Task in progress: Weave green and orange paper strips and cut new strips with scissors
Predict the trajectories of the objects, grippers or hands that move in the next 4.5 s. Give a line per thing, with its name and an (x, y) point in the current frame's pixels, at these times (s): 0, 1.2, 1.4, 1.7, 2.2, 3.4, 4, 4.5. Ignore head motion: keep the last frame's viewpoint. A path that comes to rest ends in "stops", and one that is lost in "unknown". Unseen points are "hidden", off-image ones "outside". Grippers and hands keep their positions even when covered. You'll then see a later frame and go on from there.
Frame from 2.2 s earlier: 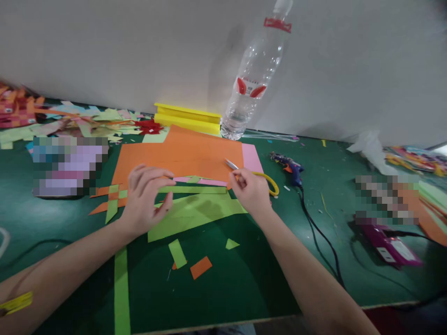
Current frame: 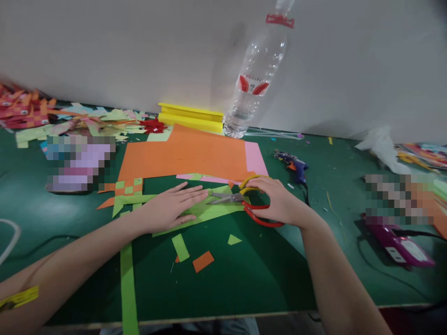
long green paper strip: (175, 195) (178, 194) (178, 194) (178, 194) (185, 197) (179, 201) stops

